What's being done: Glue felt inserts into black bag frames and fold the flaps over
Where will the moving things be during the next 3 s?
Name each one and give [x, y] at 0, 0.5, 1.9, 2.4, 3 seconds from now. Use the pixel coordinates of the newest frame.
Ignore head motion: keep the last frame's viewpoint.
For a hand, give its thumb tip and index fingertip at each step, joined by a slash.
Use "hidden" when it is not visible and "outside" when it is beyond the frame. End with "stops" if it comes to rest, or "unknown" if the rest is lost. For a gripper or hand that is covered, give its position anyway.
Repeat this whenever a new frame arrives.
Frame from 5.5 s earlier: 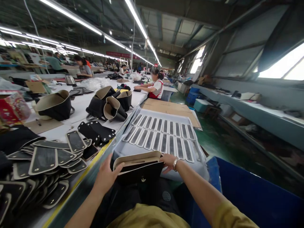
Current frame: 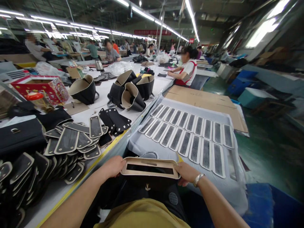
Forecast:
left hand: [126, 160]/[122, 171] [126, 161]/[122, 173] [131, 157]/[128, 163] stops

